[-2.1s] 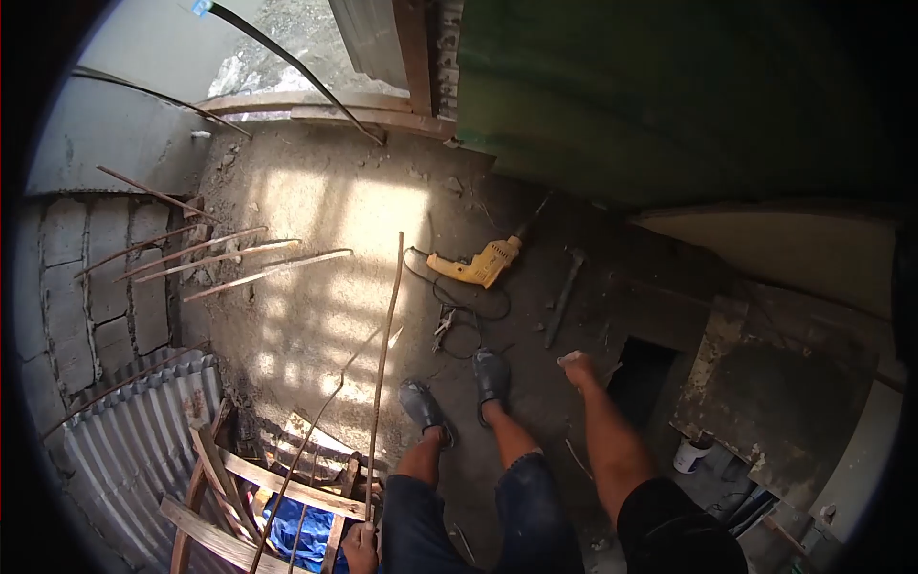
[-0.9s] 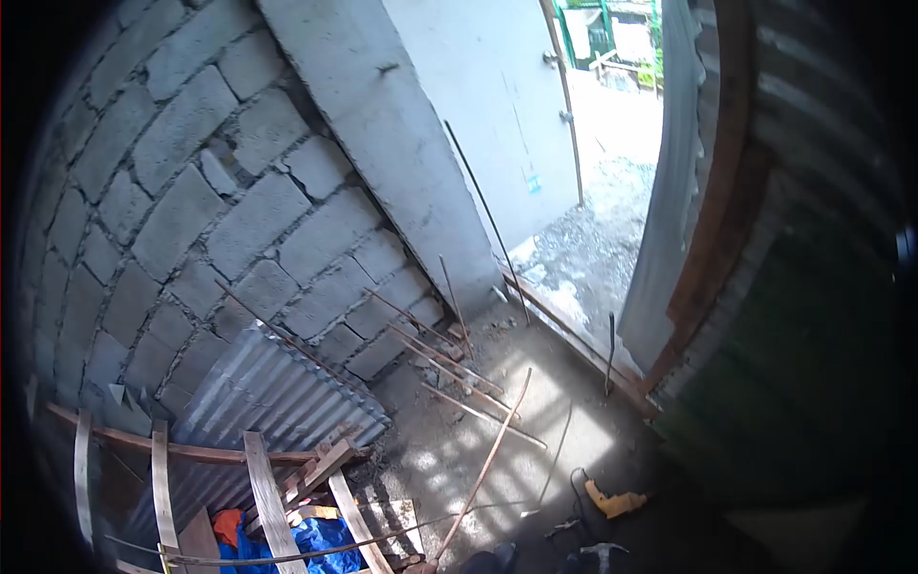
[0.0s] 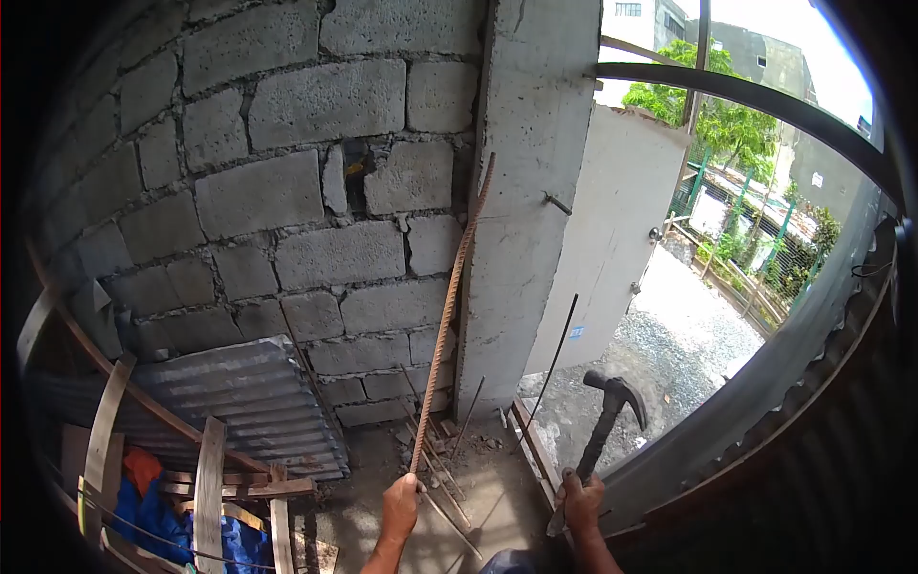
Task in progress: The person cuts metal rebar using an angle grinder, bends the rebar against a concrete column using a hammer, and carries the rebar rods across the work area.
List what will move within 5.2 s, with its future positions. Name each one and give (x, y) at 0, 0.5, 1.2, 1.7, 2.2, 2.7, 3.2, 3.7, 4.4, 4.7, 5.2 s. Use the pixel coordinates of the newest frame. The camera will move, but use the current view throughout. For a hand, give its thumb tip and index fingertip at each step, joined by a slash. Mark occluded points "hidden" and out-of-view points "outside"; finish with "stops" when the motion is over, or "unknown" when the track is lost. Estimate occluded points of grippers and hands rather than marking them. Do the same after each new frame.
claw hammer: (595, 442) (602, 294) (579, 181) (552, 164) (578, 168) (559, 177) (676, 141) (591, 140) (653, 151) (580, 194) (664, 212)
rusty rebar rod: (448, 319) (466, 209) (475, 193) (480, 188) (486, 192) (493, 193) (497, 197) (493, 195) (499, 198) (497, 202) (502, 207)
left hand: (411, 474)/(422, 489) (438, 284)/(443, 309) (435, 245)/(432, 256) (442, 249)/(439, 259) (446, 252)/(441, 261) (450, 253)/(447, 260) (451, 256)/(446, 262) (449, 253)/(445, 260) (453, 257)/(449, 265) stops
right hand: (565, 470)/(567, 476) (616, 296)/(591, 302) (547, 170)/(540, 185) (535, 147)/(532, 168) (547, 157)/(543, 171) (534, 165)/(538, 182) (603, 118)/(589, 116) (544, 136)/(542, 151) (593, 138)/(581, 151) (534, 184)/(538, 195) (603, 173)/(590, 149)

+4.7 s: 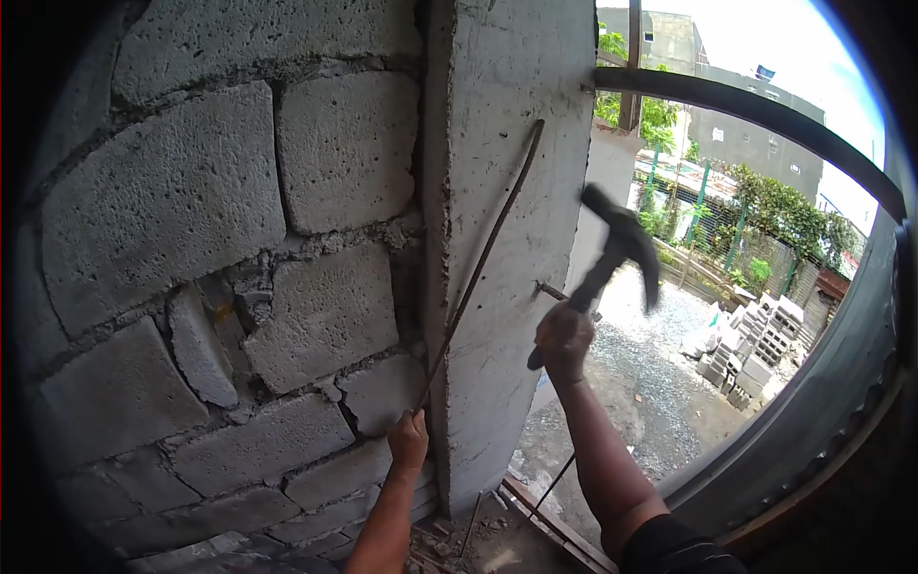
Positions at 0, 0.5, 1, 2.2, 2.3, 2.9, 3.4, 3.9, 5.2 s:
claw hammer: (595, 280) (777, 343) (750, 331) (668, 306) (559, 296) (629, 322) (542, 297) (695, 362) (623, 319)
rusty rebar rod: (462, 306) (470, 310) (473, 321) (449, 309) (454, 316) (466, 309) (462, 313) (465, 314) (464, 322)
left hand: (421, 411)/(417, 420) (424, 411)/(416, 418) (425, 416)/(416, 426) (397, 428)/(396, 441) (401, 429)/(397, 442) (409, 420)/(405, 431) (410, 415)/(402, 424) (407, 409)/(399, 424) (412, 439)/(411, 448)
right hand: (561, 309)/(556, 314) (778, 363)/(739, 294) (734, 349)/(684, 315) (645, 317)/(602, 302) (573, 297)/(551, 325) (626, 342)/(601, 357) (529, 308)/(531, 329) (679, 379)/(640, 331) (627, 331)/(598, 355)

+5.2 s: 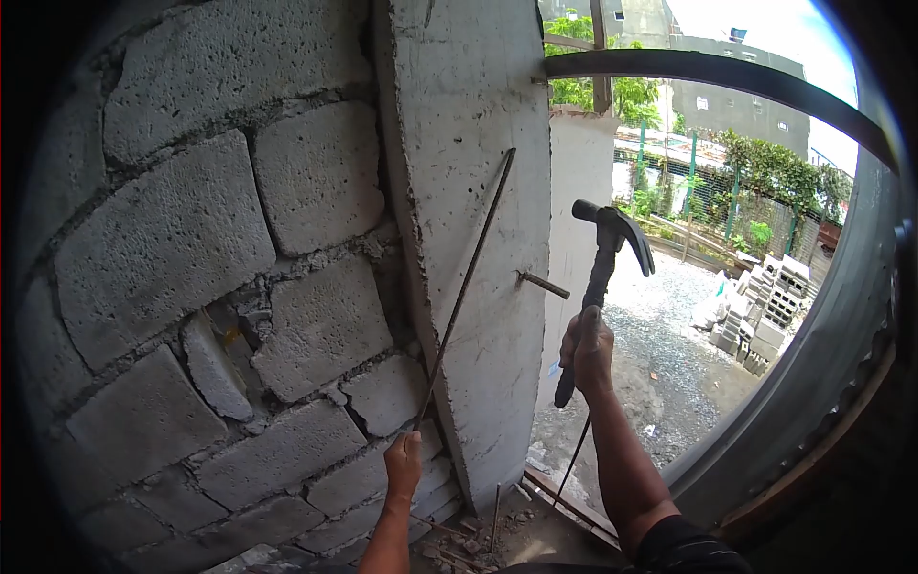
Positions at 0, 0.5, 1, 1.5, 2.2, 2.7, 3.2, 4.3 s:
claw hammer: (594, 294) (545, 259) (528, 276) (528, 447) (611, 400) (618, 482) (630, 520) hidden
rusty rebar rod: (452, 319) (441, 318) (445, 320) (532, 310) (518, 478) (590, 516) (615, 499) (647, 549)
left hand: (416, 433)/(417, 442) (401, 422)/(401, 432) (405, 427)/(406, 439) (511, 388)/(494, 400) outside/(477, 544) (581, 547)/(589, 529) (619, 540)/(618, 521) (699, 431)/(694, 437)
right hand: (597, 305)/(575, 332) (532, 271)/(529, 292) (522, 274)/(518, 304) (505, 448)/(498, 442) (616, 369)/(613, 382) (616, 464)/(609, 466) (625, 507)/(619, 510) unknown

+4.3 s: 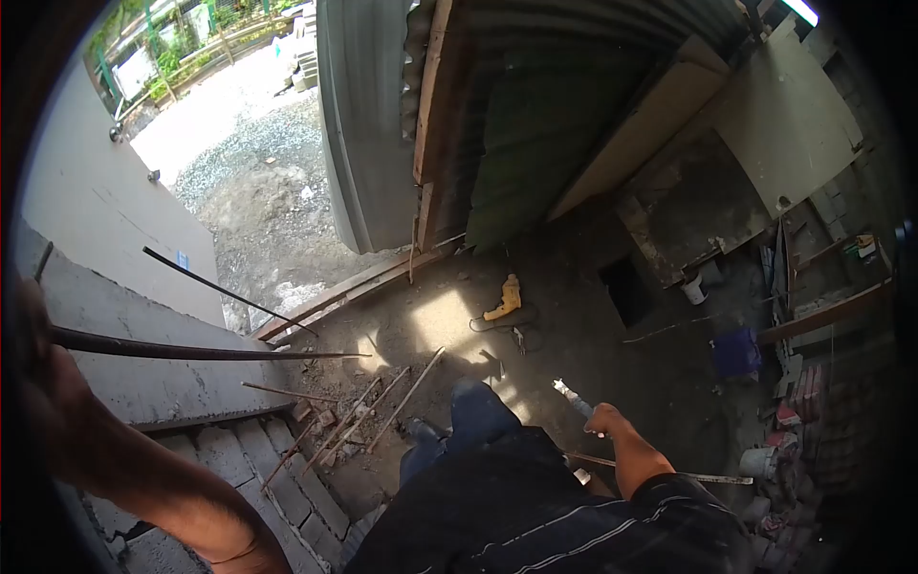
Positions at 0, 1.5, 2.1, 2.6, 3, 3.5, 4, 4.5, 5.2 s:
claw hammer: (579, 405) (445, 390) (437, 341) (431, 295) (421, 304) (441, 339) (549, 469) (578, 525) hidden
rusty rebar rod: (186, 352) hidden outside outside outside (528, 502) (590, 472) (600, 511) (615, 456)
right hand: (585, 429)/(593, 428) (524, 315)/(532, 311) (487, 290)/(492, 283) (449, 272)/(450, 264) (435, 291)/(435, 283) (456, 332)/(453, 328) (568, 431)/(552, 444) (593, 521)/(574, 509) (580, 511)/(569, 511)

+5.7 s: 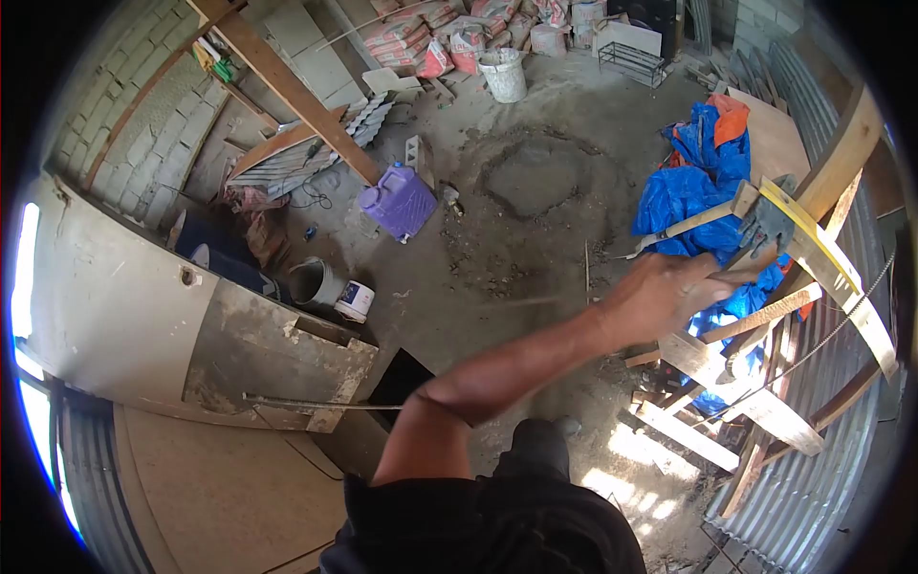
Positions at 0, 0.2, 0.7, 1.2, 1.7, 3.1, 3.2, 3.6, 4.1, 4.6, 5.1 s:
rusty rebar rod: (810, 352) (810, 352) (810, 352) (810, 352) (854, 338) hidden hidden hidden hidden hidden hidden
left hand: (715, 291)/(698, 284) (598, 289)/(612, 286) (637, 390)/(644, 378) (806, 401)/(810, 398) (832, 376)/(831, 370) unknown
right hand: (685, 554)/(687, 558) (674, 553)/(675, 558) outside outside (505, 571)/outside unknown

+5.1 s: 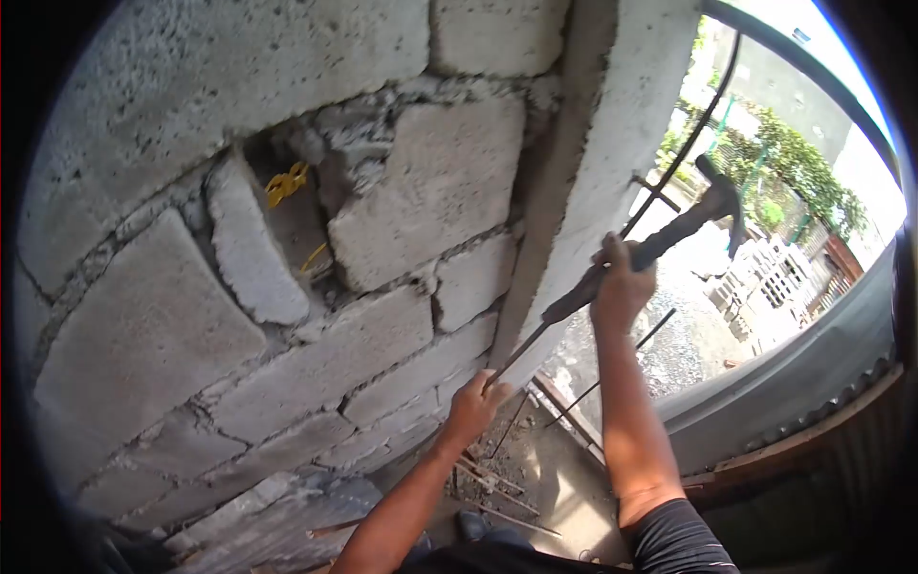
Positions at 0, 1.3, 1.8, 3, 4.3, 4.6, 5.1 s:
claw hammer: (653, 247) (745, 227) (665, 242) (746, 250) (745, 271) (733, 251) (696, 259)
rusty rebar rod: (610, 255) (543, 231) (546, 248) (546, 250) (554, 234) (556, 228) (558, 227)
left hand: (507, 383)/(498, 377) (451, 363)/(442, 369) (458, 367)/(448, 377) (448, 375)/(442, 385) (464, 352)/(454, 361) stops
right hand: (612, 236)/(619, 245) (749, 237)/(719, 245) (678, 233)/(654, 259) (737, 252)/(722, 262) (739, 270)/(703, 255) (743, 260)/(705, 267) (706, 256)/(672, 273)

